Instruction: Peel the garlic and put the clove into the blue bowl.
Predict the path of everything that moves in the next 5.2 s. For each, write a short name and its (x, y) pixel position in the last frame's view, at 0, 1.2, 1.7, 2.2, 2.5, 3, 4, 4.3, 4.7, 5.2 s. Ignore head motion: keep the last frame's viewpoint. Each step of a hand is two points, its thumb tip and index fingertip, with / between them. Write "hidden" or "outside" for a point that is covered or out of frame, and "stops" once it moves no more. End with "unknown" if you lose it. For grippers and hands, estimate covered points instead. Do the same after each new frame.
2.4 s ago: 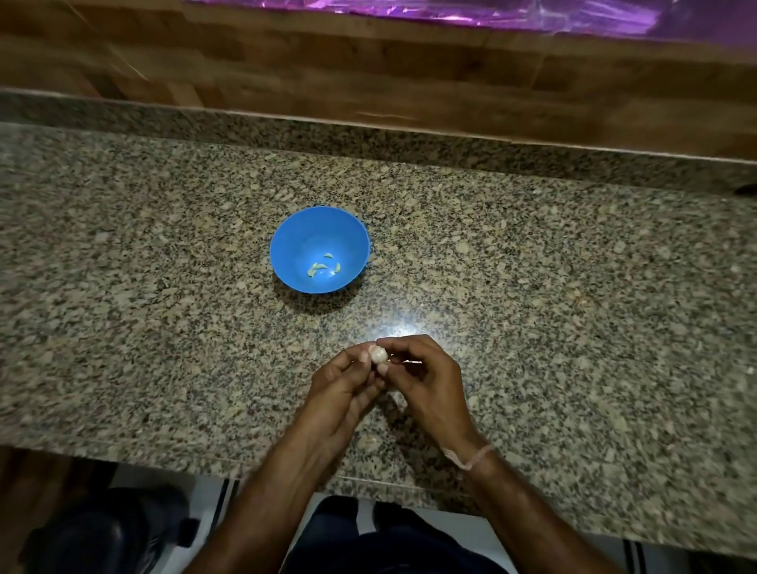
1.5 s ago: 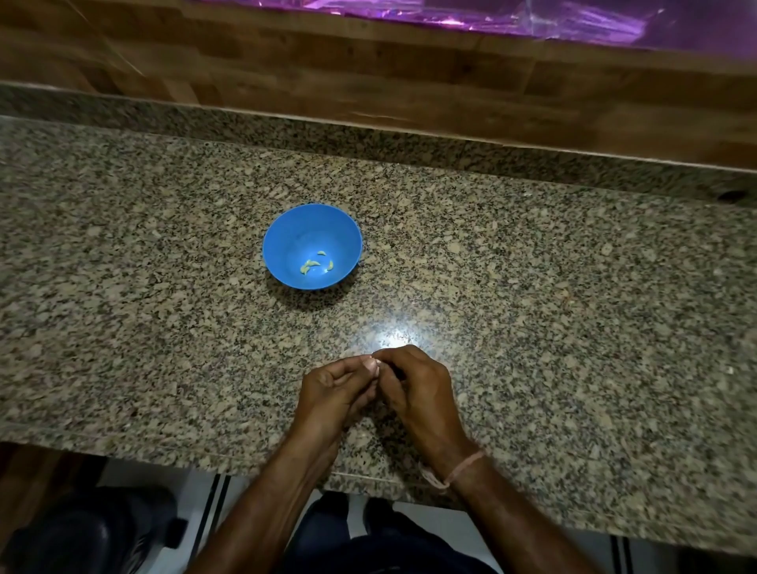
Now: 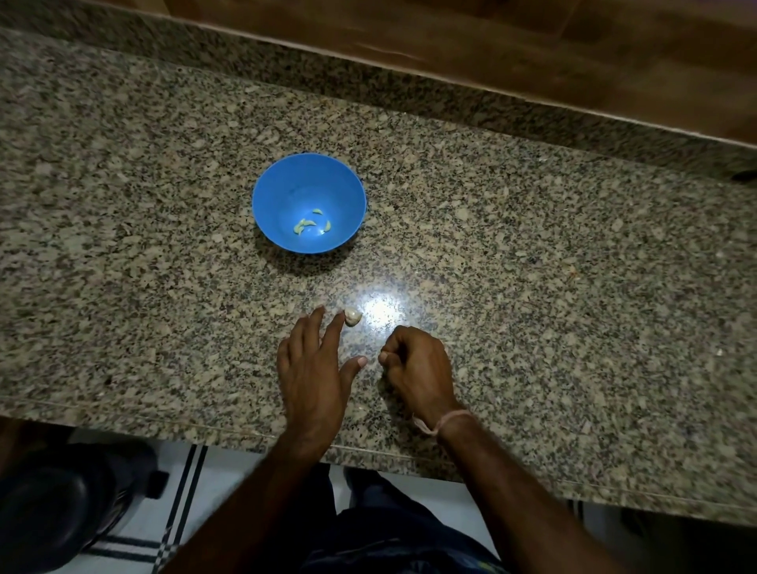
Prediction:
garlic clove: hidden (384, 359) (386, 350) (394, 349) (393, 343) (394, 346) (396, 353) (397, 351) (392, 355) (399, 355)
left hand: (360, 358)/(337, 317) (379, 353)/(377, 366) (374, 348)/(375, 368) (387, 345)/(388, 365) (382, 342)/(385, 362) (389, 353)/(390, 366) (390, 347)/(392, 371) (391, 347)/(394, 358) (385, 343)/(390, 361) (395, 355)/(401, 352)
right hand: (392, 359)/(390, 360) (385, 350)/(381, 376) (388, 347)/(388, 372) (394, 343)/(392, 370) (394, 342)/(396, 369) (403, 345)/(403, 368) (397, 345)/(396, 378) (398, 345)/(393, 368) (396, 356)/(394, 352) (403, 352)/(398, 350)

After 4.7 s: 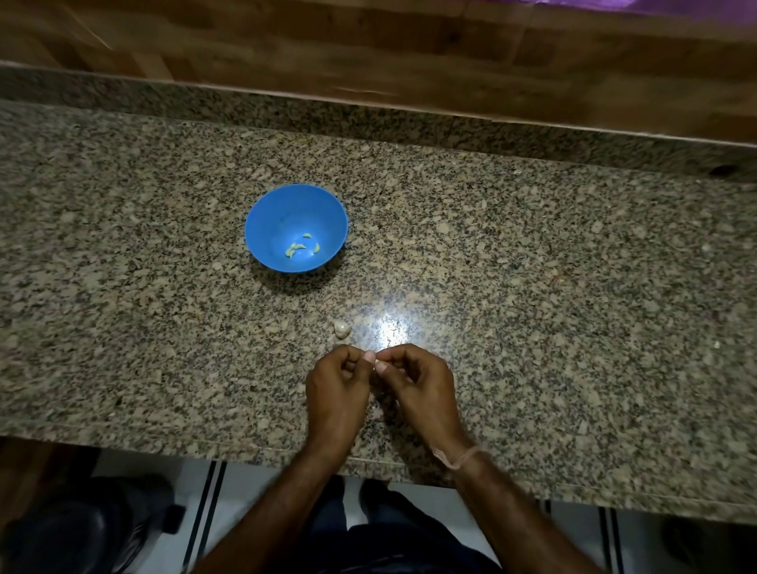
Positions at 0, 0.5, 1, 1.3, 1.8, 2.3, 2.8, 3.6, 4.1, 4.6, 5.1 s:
garlic clove: (375, 361) (381, 360) (382, 361) (382, 359) (382, 361) (380, 361) (376, 361) (359, 356) (357, 361) (352, 363) (357, 348)
left hand: (368, 350)/(372, 366) (376, 360)/(382, 357) (380, 361)/(383, 362) (382, 362)/(380, 366) (376, 355)/(379, 354) (371, 360)/(378, 361) (369, 358)/(372, 356) (356, 352)/(359, 350) (355, 353)/(360, 370) (346, 352)/(341, 376) (347, 344)/(348, 362)
right hand: (380, 362)/(377, 359) (386, 358)/(381, 356) (390, 361)/(384, 358) (389, 359)/(384, 355) (386, 360)/(384, 361) (384, 361)/(380, 362) (390, 365)/(383, 357) (374, 356)/(366, 358) (365, 362)/(360, 363) (357, 357)/(356, 377) (365, 345)/(367, 366)

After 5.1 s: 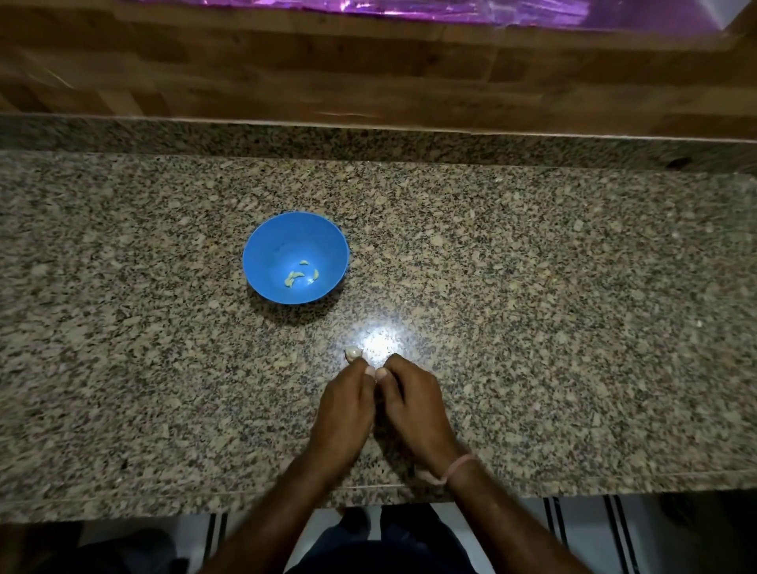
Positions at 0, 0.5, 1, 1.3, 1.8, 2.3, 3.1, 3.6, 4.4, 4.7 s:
garlic clove: (375, 373) (383, 376) (382, 378) (390, 375) (389, 373) (392, 374) (387, 377) (384, 379) (388, 374) (389, 374)
left hand: (364, 369)/(368, 388) (376, 368)/(383, 388) (375, 365)/(382, 386) (385, 373)/(391, 376) (380, 372)/(384, 373) (382, 371)/(386, 373) (383, 379)/(385, 373) (379, 381)/(383, 376) (382, 376)/(384, 374) (378, 372)/(387, 372)
right hand: (383, 368)/(389, 389) (391, 368)/(395, 390) (388, 380)/(383, 375) (392, 373)/(389, 371) (390, 376)/(392, 376) (397, 381)/(397, 376) (395, 379)/(391, 377) (398, 377)/(393, 377) (393, 373)/(391, 378) (396, 367)/(392, 385)

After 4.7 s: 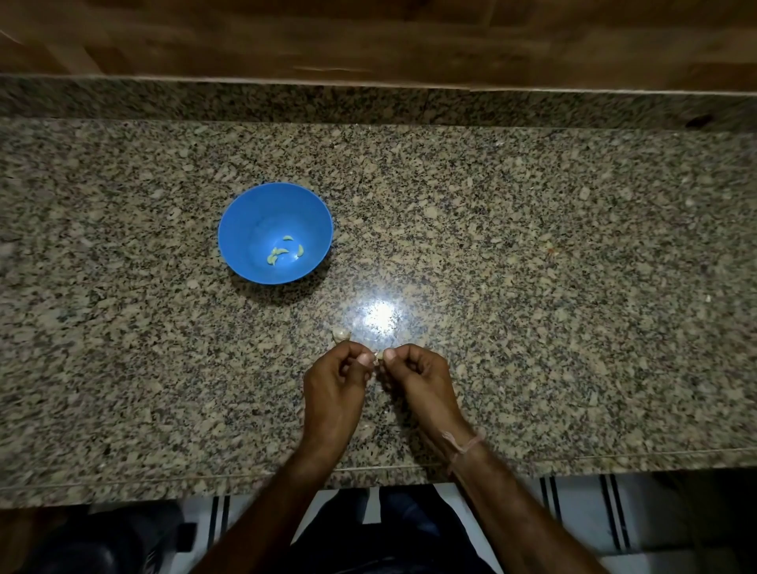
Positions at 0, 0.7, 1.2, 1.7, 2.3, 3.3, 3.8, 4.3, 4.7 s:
garlic clove: (377, 356) (363, 369) (300, 369) stops
garlic skin: hidden (374, 362) (392, 376) hidden hidden hidden hidden hidden hidden
left hand: (365, 355)/(374, 355) (355, 367)/(366, 359) (295, 373)/(298, 364) (379, 377)/(379, 353) (356, 379)/(370, 386) (361, 394)/(365, 400) (339, 410)/(341, 415) outside outside
right hand: (384, 349)/(380, 368) (380, 359)/(385, 385) (394, 378)/(389, 367) (426, 397)/(422, 369) (407, 372)/(391, 350) (389, 374)/(379, 368) (389, 392)/(378, 398) (133, 531)/(130, 558) outside

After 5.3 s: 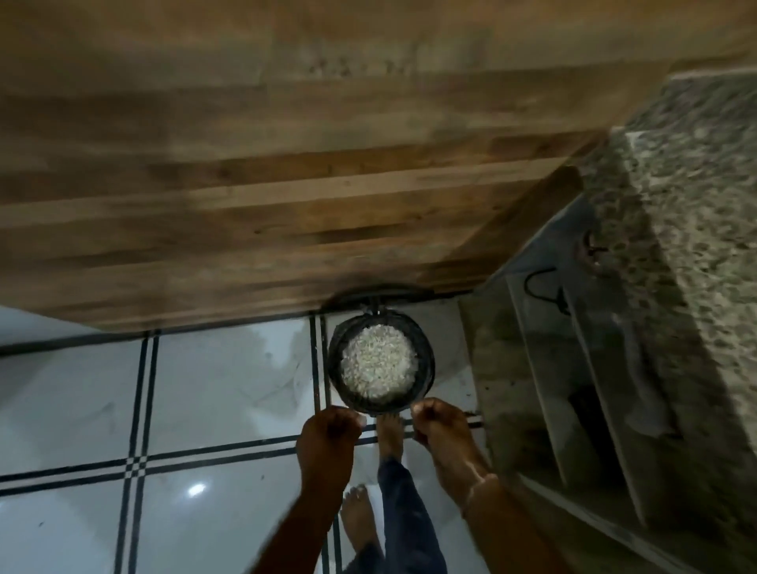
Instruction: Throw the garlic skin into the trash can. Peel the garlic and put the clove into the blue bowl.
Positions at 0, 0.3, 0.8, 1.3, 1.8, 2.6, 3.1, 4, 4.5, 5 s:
left hand: (362, 420)/(363, 425) (372, 377)/(369, 379) (371, 363)/(376, 361) (387, 365)/(383, 362) (556, 515)/(547, 476) outside outside outside outside unknown
right hand: (417, 421)/(414, 426) (393, 377)/(391, 374) (397, 355)/(387, 366) (403, 341)/(383, 346) (586, 515)/(554, 480) outside outside outside outside unknown

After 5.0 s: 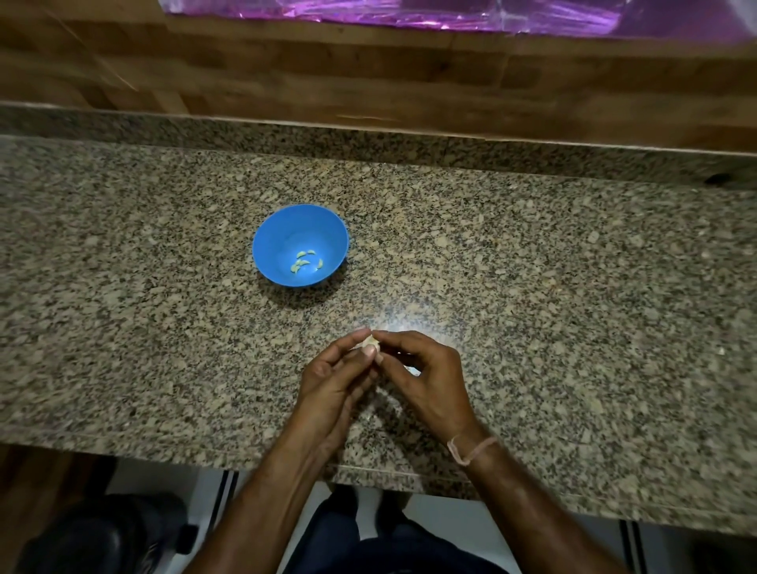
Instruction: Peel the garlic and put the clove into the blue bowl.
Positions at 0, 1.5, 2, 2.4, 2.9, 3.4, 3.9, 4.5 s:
garlic bulb: (370, 346) (352, 353) (340, 345) stops
garlic clove: hidden (384, 361) (380, 365) (376, 369) (371, 373) (379, 376) stops
left hand: (372, 353)/(372, 332) (354, 355)/(355, 343) (358, 385)/(331, 355) (356, 386)/(330, 353) (365, 367)/(368, 380) (374, 363)/(377, 383) (374, 359)/(380, 382) (379, 369)/(381, 382)
right hand: (380, 354)/(376, 333) (391, 363)/(388, 365) (389, 379)/(383, 381) (397, 381)/(382, 379) (371, 376)/(372, 378) (380, 371)/(380, 389) (379, 366)/(381, 385) (386, 370)/(390, 388)

